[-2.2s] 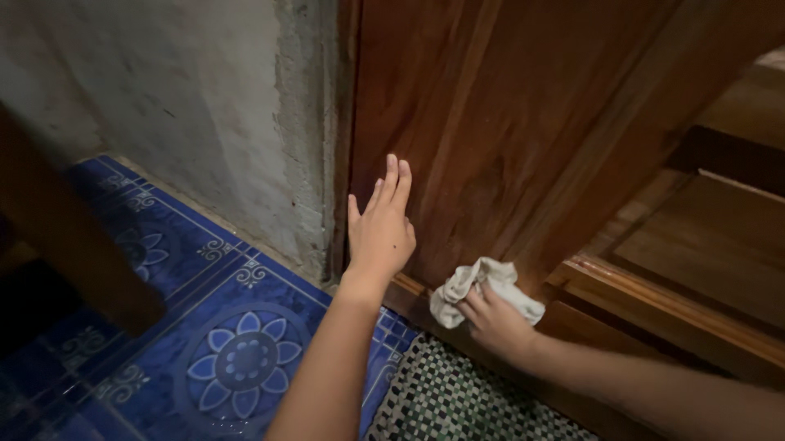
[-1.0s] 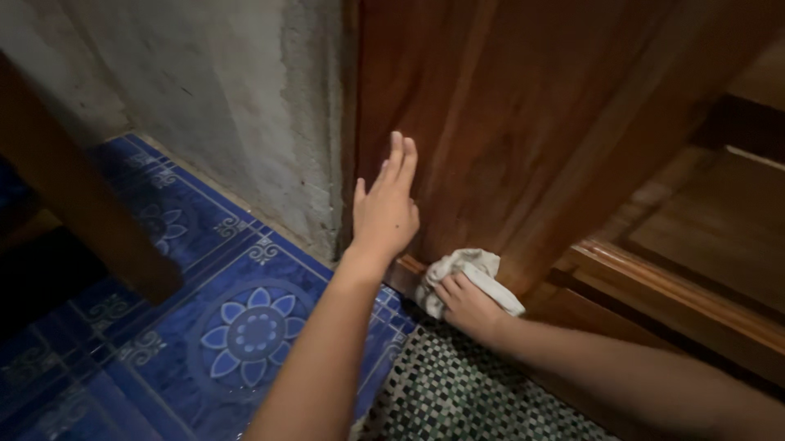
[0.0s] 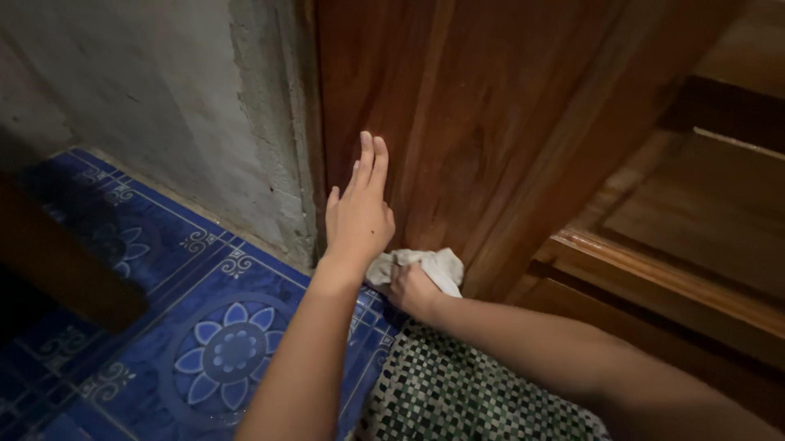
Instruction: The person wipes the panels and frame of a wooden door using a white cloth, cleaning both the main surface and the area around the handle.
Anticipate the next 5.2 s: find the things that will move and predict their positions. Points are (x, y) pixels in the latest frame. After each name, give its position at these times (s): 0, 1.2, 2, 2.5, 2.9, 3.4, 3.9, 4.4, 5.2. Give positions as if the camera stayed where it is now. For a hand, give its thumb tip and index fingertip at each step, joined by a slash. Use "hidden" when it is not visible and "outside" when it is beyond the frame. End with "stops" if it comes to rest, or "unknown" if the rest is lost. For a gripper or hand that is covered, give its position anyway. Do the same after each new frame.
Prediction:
white cloth: (415, 268) (435, 288) (421, 277) (433, 285) (427, 283) (432, 282) (430, 289) (426, 288) (406, 279)
right hand: (402, 292)/(396, 281) (444, 332)/(436, 318) (416, 300)/(415, 293) (431, 315)/(435, 308) (417, 303)/(421, 293) (416, 309)/(419, 297) (416, 312)/(421, 298) (422, 315)/(427, 305) (387, 299)/(386, 279)

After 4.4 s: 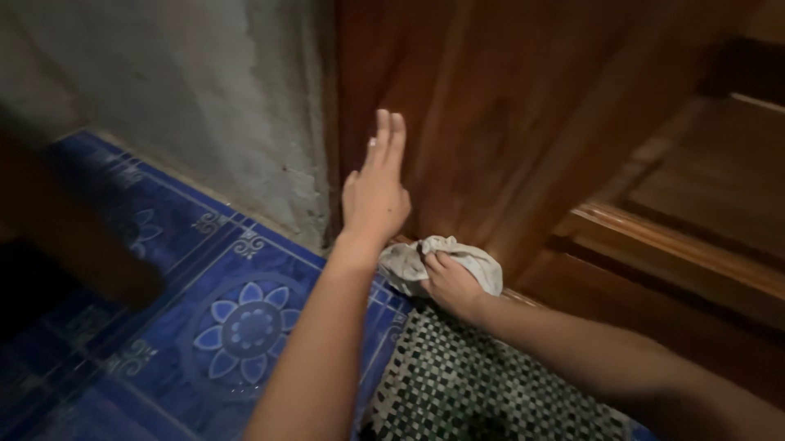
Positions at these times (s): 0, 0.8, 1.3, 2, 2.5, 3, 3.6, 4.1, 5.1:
white cloth: (439, 265) (419, 256) (458, 277) (506, 295) (383, 239) (395, 166) (430, 156) (469, 266) (476, 262)
left hand: (392, 190)/(395, 116) (384, 189)/(389, 115) (385, 218)/(393, 152) (333, 279)/(330, 219) (327, 294)/(325, 235) (329, 259)/(330, 209) (330, 258)/(316, 196) (360, 268)/(358, 207) (415, 218)/(428, 156)
right hand: (436, 291)/(441, 281) (401, 276)/(399, 257) (457, 299)/(453, 272) (492, 316)/(487, 304) (365, 260)/(354, 248) (389, 203)/(372, 186) (437, 195)/(436, 178) (463, 302)/(464, 283) (469, 298)/(469, 284)

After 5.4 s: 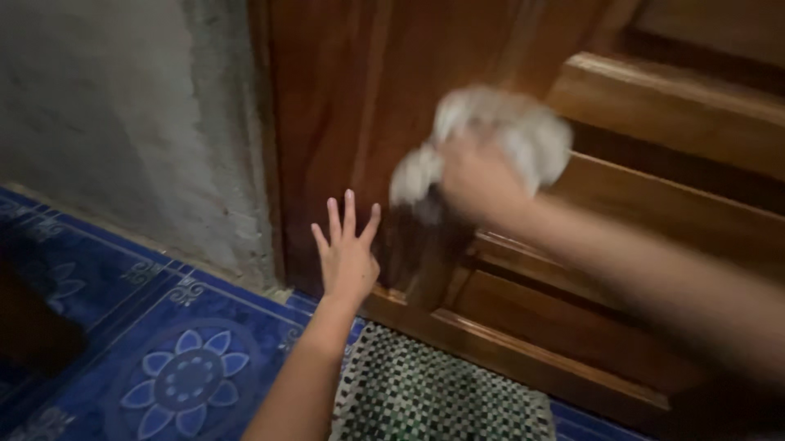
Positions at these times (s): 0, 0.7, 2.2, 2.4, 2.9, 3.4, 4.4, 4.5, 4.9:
white cloth: (486, 145) (423, 275) (440, 318) (506, 347) (479, 337) (482, 339) (452, 184) (435, 234) (409, 288)
right hand: (452, 192)/(455, 183) (406, 301)/(406, 288) (447, 341)/(438, 326) (504, 370)/(504, 357) (469, 359)/(472, 354) (471, 360)/(472, 350) (433, 223)/(435, 209) (432, 264)/(435, 247) (397, 313)/(395, 298)

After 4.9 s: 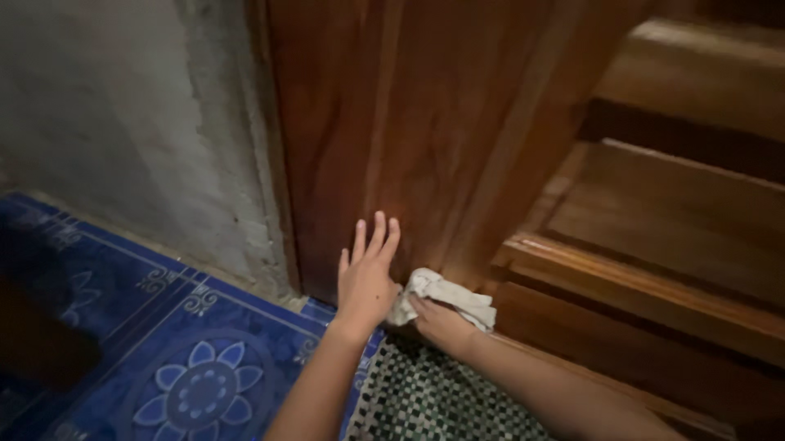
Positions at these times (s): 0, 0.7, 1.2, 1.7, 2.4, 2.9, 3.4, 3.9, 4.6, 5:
white cloth: (439, 301) (476, 171) (528, 280) (577, 291) (618, 310) (540, 278) (585, 264) (639, 296) (574, 262) (718, 318)
left hand: (386, 280)/(395, 223) (383, 293)/(389, 232) (387, 284)/(382, 221) (451, 259)/(465, 189) (520, 212)/(503, 147) (530, 221)/(518, 146) (525, 219)/(516, 146) (520, 222)/(510, 149) (484, 207)/(518, 146) (481, 203)/(520, 144)
right hand: (426, 329)/(424, 312) (482, 215)/(474, 200) (536, 312)/(529, 291) (579, 317)/(561, 293) (613, 338)/(588, 308) (550, 307)/(538, 284) (575, 288)/(570, 265) (644, 322)/(629, 308) (569, 299)/(570, 288) (703, 346)/(702, 334)

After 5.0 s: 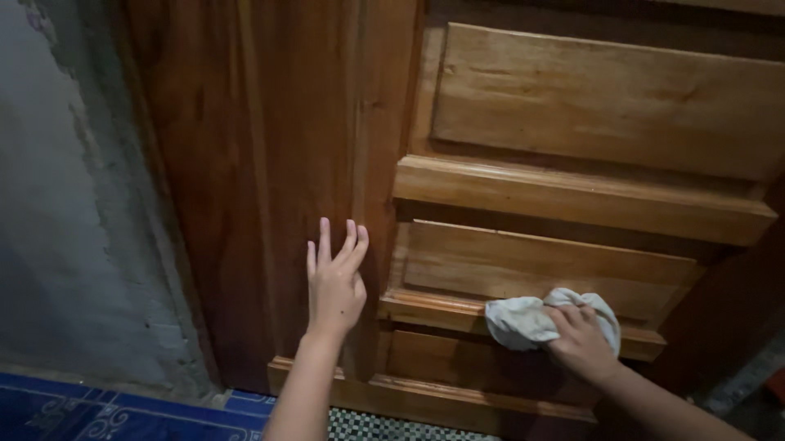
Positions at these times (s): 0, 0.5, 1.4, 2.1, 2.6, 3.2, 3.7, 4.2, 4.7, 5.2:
white cloth: (549, 320) (427, 287) (671, 285) (502, 259) (690, 277) (590, 336) (488, 308) (718, 203) (376, 152) (542, 188)
left hand: (348, 269)/(363, 225) (346, 272)/(363, 231) (355, 264)/(360, 224) (415, 267)/(420, 213) (466, 280)/(447, 215) (442, 265)/(448, 218) (397, 241)/(416, 189) (376, 228)/(350, 178) (357, 239)/(307, 190) (356, 245)/(321, 192)
right hand: (546, 344)/(544, 334) (419, 307)/(413, 292) (624, 299)/(638, 260) (510, 289)/(483, 266) (663, 307)/(674, 276) (578, 350)/(575, 324) (481, 330)/(476, 312) (666, 238)/(683, 203) (370, 197)/(373, 177) (534, 208)/(527, 199)

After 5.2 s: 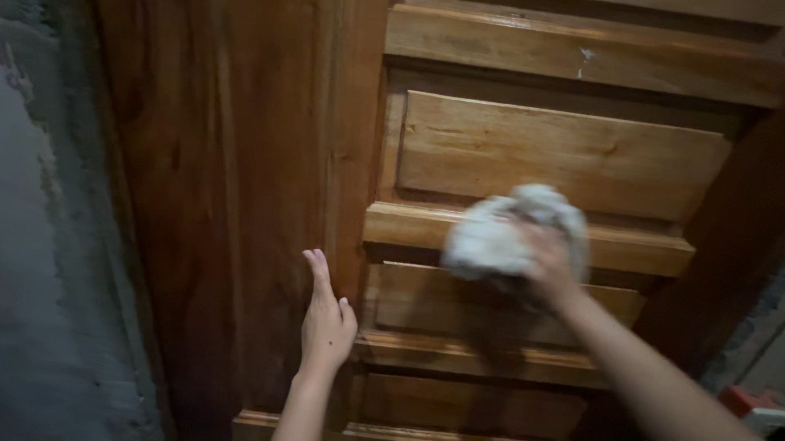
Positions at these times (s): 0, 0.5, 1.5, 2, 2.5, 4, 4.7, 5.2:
white cloth: (515, 240) (442, 236) (366, 224) (361, 197) (350, 84) outside outside outside
left hand: (340, 301)/(305, 249) (336, 308)/(320, 253) (319, 158)/(298, 98) (330, 167)/(280, 102) (305, 128)/(250, 51) outside outside outside
right hand: (509, 259)/(502, 251) (423, 260)/(430, 229) (349, 219)/(324, 203) (334, 210)/(311, 184) (332, 109)/(318, 80) outside outside outside

